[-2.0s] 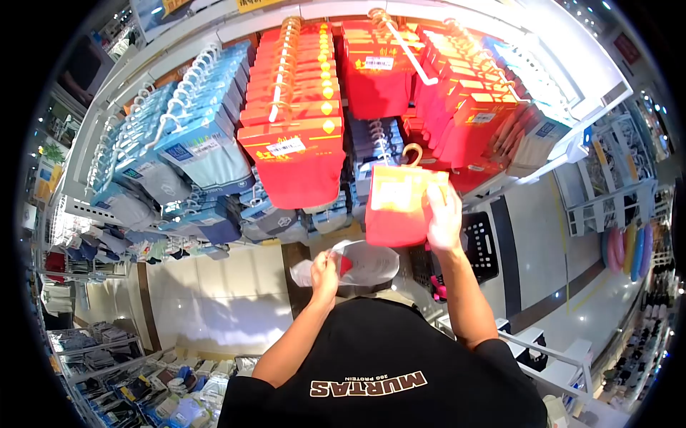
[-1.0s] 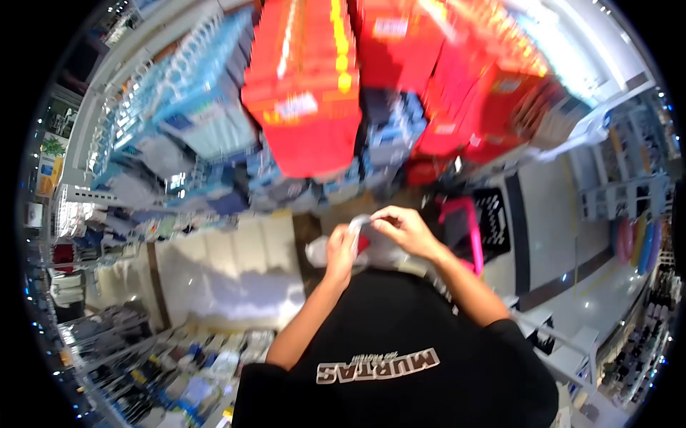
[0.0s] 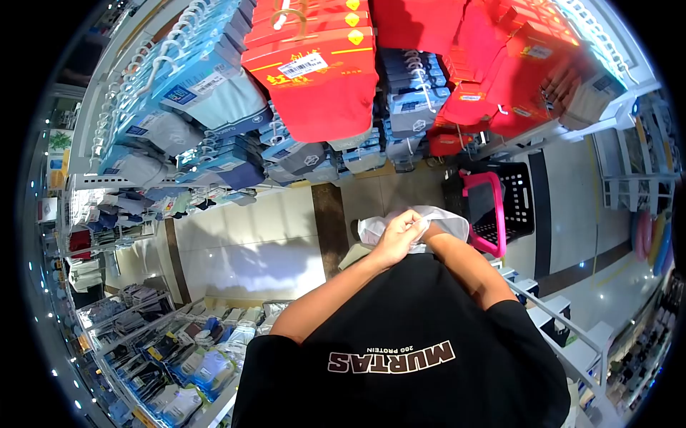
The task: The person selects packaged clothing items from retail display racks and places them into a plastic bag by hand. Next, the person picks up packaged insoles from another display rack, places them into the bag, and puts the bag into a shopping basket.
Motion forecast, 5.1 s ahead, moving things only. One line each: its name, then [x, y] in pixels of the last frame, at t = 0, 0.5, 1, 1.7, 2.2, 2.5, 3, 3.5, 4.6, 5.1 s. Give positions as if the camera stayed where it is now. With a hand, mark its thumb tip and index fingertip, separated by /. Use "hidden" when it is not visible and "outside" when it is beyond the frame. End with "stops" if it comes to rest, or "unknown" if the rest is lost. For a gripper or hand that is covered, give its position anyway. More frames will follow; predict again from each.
translucent plastic bag: [423, 226] [409, 216] [396, 213] [421, 226] [388, 215] [425, 217] [430, 227] [407, 210] [410, 227] [384, 223]
red underwear pack: hidden [399, 217] [449, 177] [416, 20] [420, 43] [420, 43] [420, 43] [420, 43] hidden hidden
red underwear pack: hidden hidden hidden hidden hidden hidden hidden [400, 216] [417, 27] [424, 29]
left hand: [424, 222]/[425, 227] [386, 200]/[389, 205] [380, 198]/[385, 203] [390, 207]/[392, 215] [373, 198]/[379, 203] [393, 203]/[399, 210] [420, 215]/[422, 222] [380, 200]/[385, 205] [374, 216]/[378, 222] [381, 209]/[385, 214]
right hand: [402, 235]/[404, 231] [414, 215]/[415, 212] [486, 149]/[480, 151] outside [395, 207]/[392, 200] [382, 226]/[380, 222] [398, 231]/[400, 221] [414, 223]/[413, 212] [456, 7]/[447, 2] [397, 220]/[394, 216]

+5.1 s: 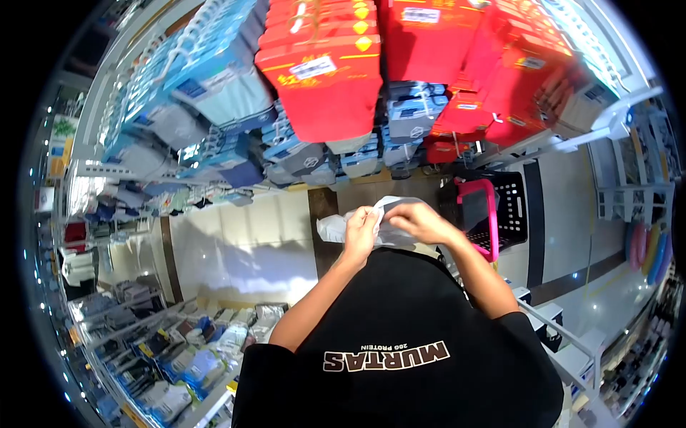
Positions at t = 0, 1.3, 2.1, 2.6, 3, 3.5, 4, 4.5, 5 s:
translucent plastic bag: [381, 225] [438, 242] [406, 230] [382, 227] [403, 231] [429, 230] [456, 223] [468, 225] [464, 218]
black shopping basket with pink handle: [491, 212] [491, 212] [491, 212] [491, 212] [491, 212] [531, 219] [553, 221] [562, 214] [546, 199]
red underwear pack: hidden hidden [446, 186] [433, 42] stops
left hand: [377, 210]/[382, 216] [422, 220]/[424, 223] [371, 210]/[371, 211] [376, 222]/[375, 222] [378, 222]/[376, 224] [409, 216]/[406, 216] [427, 215]/[427, 213] [442, 208]/[447, 209] [442, 191]/[441, 195]
right hand: [393, 221]/[390, 217] [397, 233]/[392, 225] [476, 176]/[468, 162] [472, 16]/[465, 9] [468, 123]/[487, 97] [496, 217]/[504, 208] [526, 211]/[530, 207] [546, 205]/[549, 209] [548, 202]/[552, 204]

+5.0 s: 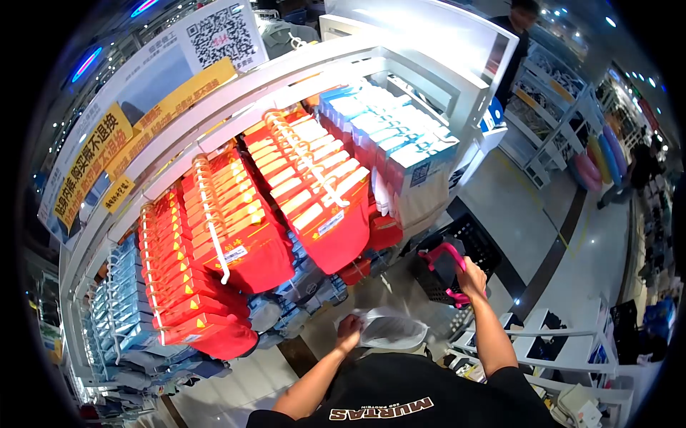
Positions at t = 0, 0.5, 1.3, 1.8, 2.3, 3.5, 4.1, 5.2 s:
translucent plastic bag: [390, 328] [392, 323] [444, 292] [412, 300] [410, 299] [404, 306] [394, 310] [397, 307]
black shopping basket with pink handle: [458, 260] [475, 257] [467, 265] stops
bunch of white underwear packs with blue headers: [418, 180] [418, 180] [418, 180] [418, 180] [418, 180] [460, 209] [424, 276] [420, 268]
left hand: [359, 319]/[361, 322] [373, 313]/[372, 315] [426, 293]/[423, 296] [388, 289]/[395, 289] [379, 300]/[385, 301] [373, 305]/[375, 303] [379, 292]/[385, 289] [386, 289]/[391, 287]
right hand: [458, 266]/[464, 264] [468, 260]/[470, 255] [421, 318]/[417, 317] [406, 317]/[403, 311] [467, 189]/[466, 159] [477, 203]/[459, 181] [437, 283]/[427, 257] [430, 272]/[424, 254]

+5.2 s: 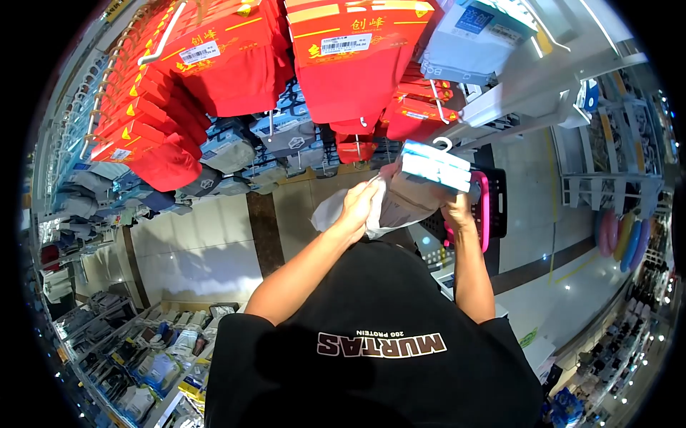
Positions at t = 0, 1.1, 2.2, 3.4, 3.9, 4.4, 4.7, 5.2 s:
translucent plastic bag: [377, 209] [369, 193] [401, 214] [376, 213] [373, 213] [380, 213] [372, 205] [379, 222]
bunch of white underwear packs with blue headers: [426, 182] [387, 206] [377, 217] [367, 213] [362, 212] [372, 214] [367, 203] hidden
bunch of light blue underwear packs: [472, 37] [472, 37] [472, 37] [465, 52] [494, 108] [485, 155] [437, 187] [399, 192]
left hand: [376, 182]/[382, 183] [396, 202]/[399, 203] [368, 189]/[374, 194] [346, 193]/[347, 198] [344, 190]/[348, 191] [351, 188]/[358, 193] [355, 181]/[363, 184] [360, 182]/[369, 181]
right hand: [433, 193]/[439, 170] [385, 214]/[388, 205] [372, 227]/[374, 210] [488, 54]/[496, 32] [535, 127]/[527, 82] [512, 173]/[516, 122] [449, 211]/[452, 170] [408, 205]/[411, 174]

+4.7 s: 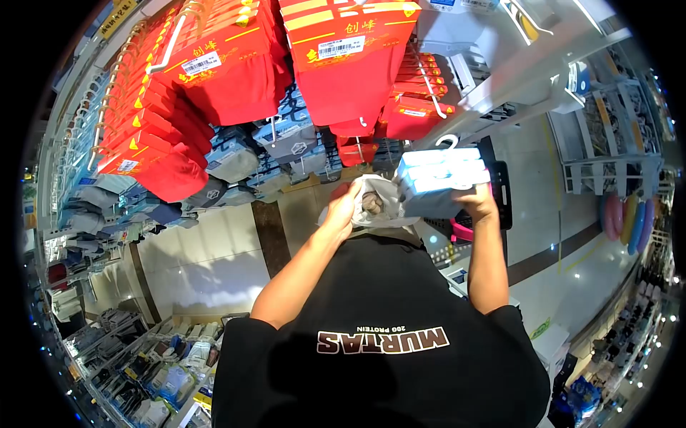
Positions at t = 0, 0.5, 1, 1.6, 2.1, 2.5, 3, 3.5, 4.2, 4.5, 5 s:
translucent plastic bag: [377, 203] [385, 220] [371, 209] [390, 215] [387, 212] [377, 217] [376, 216] [376, 217] [374, 218] [374, 218] [380, 217]
bunch of light blue underwear packs: [439, 182] [403, 190] [380, 204] [380, 207] [374, 208] [364, 213] stops
bunch of light blue underwear packs: [450, 16] [450, 16] [450, 16] [450, 16] [450, 16] [444, 16] [441, 10] [440, 18] [442, 23] [468, 60] [491, 148]
left hand: [359, 181]/[367, 183] [364, 182]/[373, 180] [360, 176]/[362, 175] [386, 189]/[387, 192] [362, 193]/[362, 194] [348, 197]/[349, 198] [346, 198]/[347, 198] [346, 198]/[347, 198] [347, 199]/[347, 199] [346, 199]/[347, 200] [352, 194]/[353, 197]
right hand: [454, 204]/[453, 164] [413, 201]/[414, 171] [392, 214]/[396, 192] [386, 216]/[382, 195] [413, 170]/[408, 146] [457, 6]/outside outside [451, 5]/outside [460, 6]/outside [508, 57]/[504, 31] [515, 161]/[519, 106]

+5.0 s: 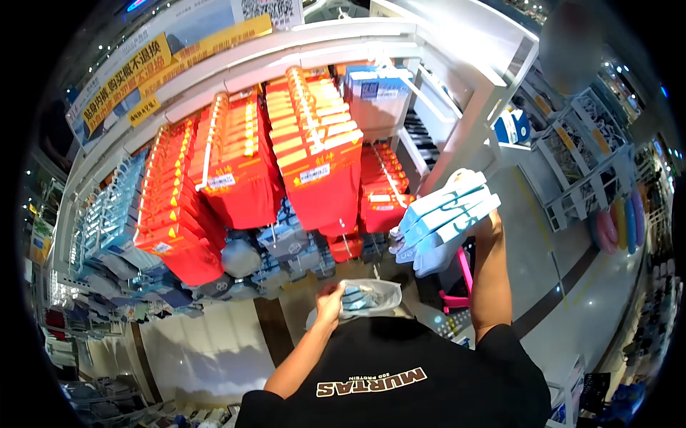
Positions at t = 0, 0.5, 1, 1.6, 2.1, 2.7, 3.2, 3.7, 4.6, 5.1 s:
translucent plastic bag: [369, 299] [365, 290] [364, 298] [347, 284] [372, 297] [388, 293] [447, 285] [562, 260] [527, 257] [497, 257]
bunch of light blue underwear packs: [445, 221] [419, 263] [380, 277] [382, 294] [372, 297] [392, 292] [438, 283] [525, 261] [508, 256] [489, 256]
left hand: [343, 282]/[344, 285] [350, 272]/[352, 275] [345, 263]/[350, 262] [374, 282]/[375, 282] [356, 277]/[359, 279] [377, 271]/[380, 273] [437, 254]/[439, 257] [569, 225]/[567, 222] [519, 241]/[517, 238] unknown
right hand: [454, 227]/[451, 182] [427, 274]/[427, 240] [386, 287]/[387, 259] [361, 301]/[357, 290] [375, 302]/[379, 284] [414, 289]/[424, 274] [473, 272]/[468, 268] [587, 247]/[585, 238] [545, 251]/[543, 246] [523, 257]/[521, 255]

